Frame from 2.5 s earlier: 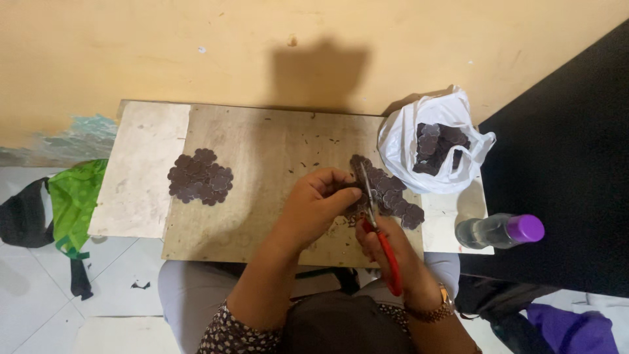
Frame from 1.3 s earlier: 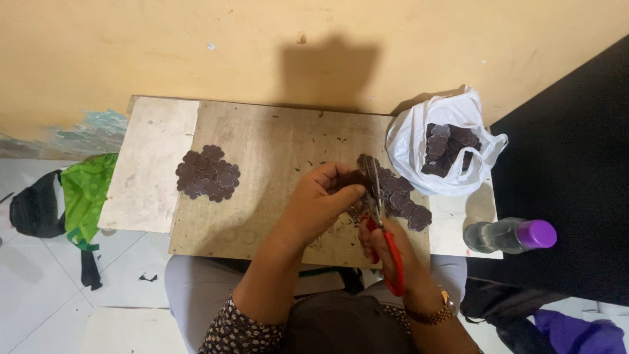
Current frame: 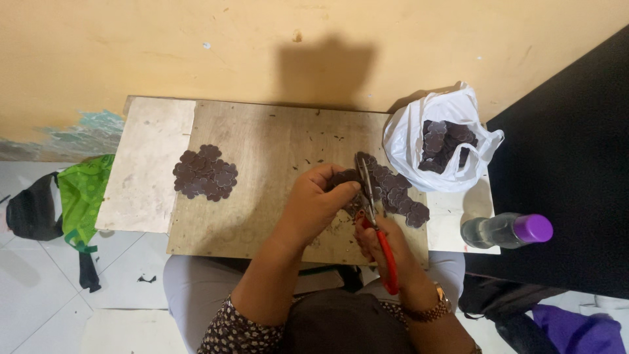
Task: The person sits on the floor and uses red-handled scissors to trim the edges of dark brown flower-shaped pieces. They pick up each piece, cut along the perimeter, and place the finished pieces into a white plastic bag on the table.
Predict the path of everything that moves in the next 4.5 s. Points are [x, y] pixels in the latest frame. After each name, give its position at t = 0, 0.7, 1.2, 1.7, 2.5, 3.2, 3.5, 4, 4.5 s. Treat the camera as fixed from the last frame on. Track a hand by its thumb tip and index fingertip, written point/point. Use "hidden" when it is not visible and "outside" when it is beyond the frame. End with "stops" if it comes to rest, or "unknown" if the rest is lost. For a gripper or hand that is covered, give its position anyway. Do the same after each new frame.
red-handled scissors: [374, 219] [397, 203] [398, 198] [393, 203] [413, 188] [369, 215] stops
dark brown flower-shaped piece: [347, 180] [357, 197] [364, 196] [359, 203] [370, 179] [346, 161] [355, 166] [359, 170] [358, 170]
left hand: [354, 185]/[355, 184] [361, 207]/[361, 188] [403, 258]/[354, 147] outside/[475, 350] [358, 195]/[345, 160] [342, 171]/[343, 168] [350, 175]/[349, 171] [357, 178]/[354, 178] [357, 179]/[353, 180]
right hand: [370, 228]/[362, 242] [377, 205]/[367, 202] [373, 201]/[373, 201] [372, 211]/[372, 209] [382, 192]/[376, 194] [345, 228]/[342, 215] [354, 230]/[345, 216] [367, 226]/[348, 222] [370, 224]/[355, 231]

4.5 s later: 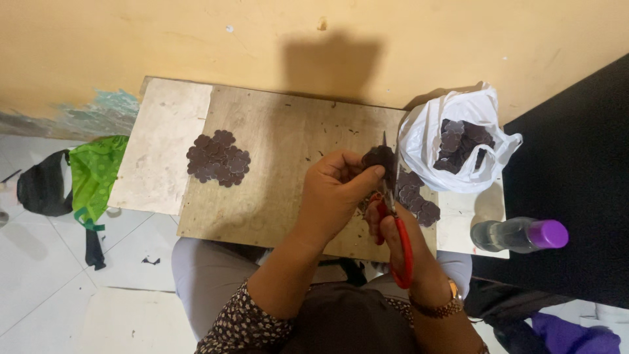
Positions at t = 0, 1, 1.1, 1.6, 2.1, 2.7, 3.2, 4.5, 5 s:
dark brown flower-shaped piece: [379, 161] [373, 161] [370, 161] [367, 161] [371, 167] [370, 174] [368, 173] [373, 176] [374, 178]
left hand: [378, 170]/[373, 171] [374, 170]/[369, 164] [372, 170]/[367, 162] [369, 171]/[365, 166] [371, 175]/[366, 171] [371, 182]/[369, 176] [370, 181]/[368, 175] [373, 184]/[369, 178] [375, 186]/[372, 180]
right hand: [388, 216]/[370, 222] [379, 222]/[369, 217] [379, 222]/[370, 220] [376, 224]/[369, 222] [380, 225]/[366, 222] [388, 236]/[366, 226] [386, 240]/[363, 222] [382, 233]/[366, 225] [388, 235]/[364, 226]

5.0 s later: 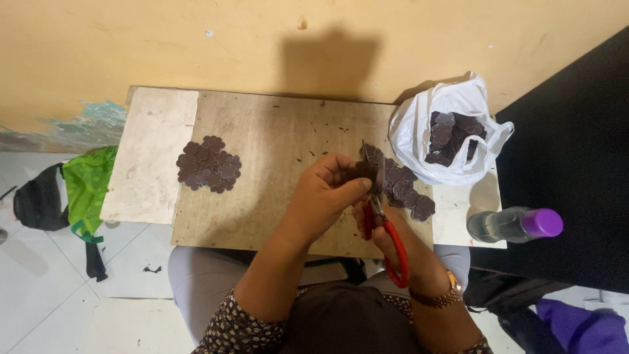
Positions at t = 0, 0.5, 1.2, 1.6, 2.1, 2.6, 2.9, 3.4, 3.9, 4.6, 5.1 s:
dark brown flower-shaped piece: [364, 174] [365, 174] [359, 173] [363, 171] [370, 176] [369, 176] [368, 173] [360, 170] [353, 171] [348, 170] [343, 166]
left hand: [364, 183]/[361, 176] [364, 181]/[366, 178] [361, 181]/[363, 178] [364, 178]/[367, 176] [371, 183]/[369, 184] [371, 182]/[366, 184] [370, 180]/[367, 179] [366, 174]/[366, 171] [357, 171]/[360, 170] [351, 171]/[353, 169] [346, 166]/[351, 167]
right hand: [380, 231]/[357, 223] [384, 232]/[355, 222] [378, 230]/[368, 227] [379, 228]/[363, 221] [383, 224]/[360, 218] [376, 214]/[362, 219] [377, 213]/[363, 218] [370, 212]/[360, 216] [369, 212]/[363, 221] [366, 215]/[364, 226] [363, 214]/[360, 225]

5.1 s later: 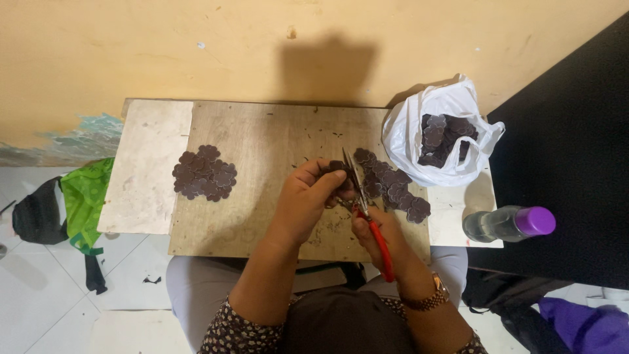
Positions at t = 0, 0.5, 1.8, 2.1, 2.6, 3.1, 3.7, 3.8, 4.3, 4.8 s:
left hand: [339, 173]/[344, 174] [337, 169]/[340, 170] [343, 172]/[343, 168] [345, 178]/[344, 170] [343, 177]/[341, 168] [338, 182]/[329, 163] [337, 183]/[324, 163] [335, 183]/[322, 162] [333, 181]/[322, 162] [337, 187]/[324, 168]
right hand: [357, 220]/[355, 231] [355, 220]/[357, 234] [359, 218]/[356, 233] [357, 220]/[351, 229] [357, 220]/[356, 233] [350, 229]/[353, 236] [355, 228]/[354, 238] [355, 230]/[356, 240] [352, 229]/[355, 238] [352, 234]/[355, 241]

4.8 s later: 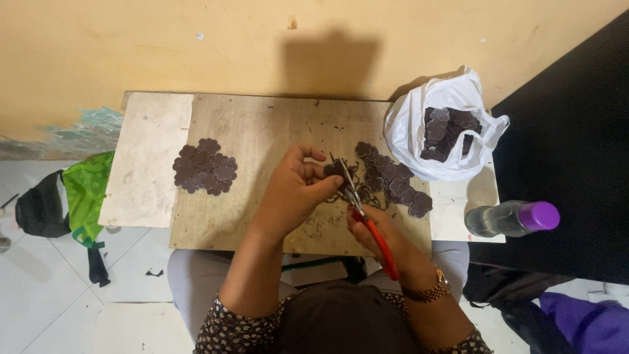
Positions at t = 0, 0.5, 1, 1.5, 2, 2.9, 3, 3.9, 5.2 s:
red-handled scissors: [359, 211] [362, 212] [367, 213] [365, 215] [364, 215] [370, 213] [370, 212] [374, 213] [368, 210]
dark brown flower-shaped piece: [335, 172] [342, 174] [347, 173] [346, 177] [343, 178] [351, 178] [351, 177] [360, 184] [350, 181]
left hand: [337, 179]/[324, 160] [344, 182]/[332, 163] [351, 180]/[346, 171] [348, 185]/[343, 178] [345, 185]/[341, 179] [354, 186]/[353, 180] [354, 185]/[354, 179] [361, 186]/[358, 187] [350, 182]/[349, 177]
right hand: [354, 227]/[356, 233] [356, 231]/[347, 229] [362, 226]/[347, 222] [364, 230]/[350, 225] [363, 233]/[349, 220] [370, 231]/[351, 224] [368, 228]/[349, 224] [372, 225]/[353, 220] [360, 217]/[358, 229]

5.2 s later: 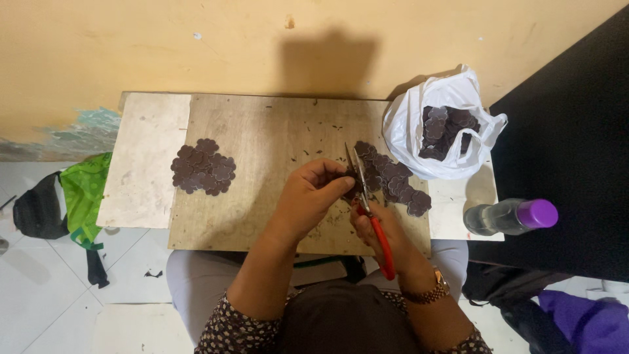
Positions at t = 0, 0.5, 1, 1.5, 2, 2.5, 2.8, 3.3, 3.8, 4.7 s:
dark brown flower-shaped piece: [348, 180] [342, 174] [336, 167] [334, 167] [335, 166] [341, 164] [337, 169] [334, 169] [331, 168] [336, 173]
left hand: [348, 180]/[348, 176] [343, 174]/[344, 172] [339, 172]/[342, 170] [338, 171]/[341, 174] [338, 170]/[342, 173] [343, 173]/[349, 172] [342, 176]/[346, 175] [339, 177]/[345, 173] [335, 175]/[340, 173] [341, 180]/[344, 183]
right hand: [358, 216]/[357, 228] [361, 209]/[357, 224] [352, 222]/[345, 223] [353, 220]/[348, 225] [356, 215]/[354, 228] [357, 211]/[353, 223] [355, 215]/[351, 224] [355, 217]/[353, 225] [357, 223]/[355, 229] [353, 228]/[348, 227]

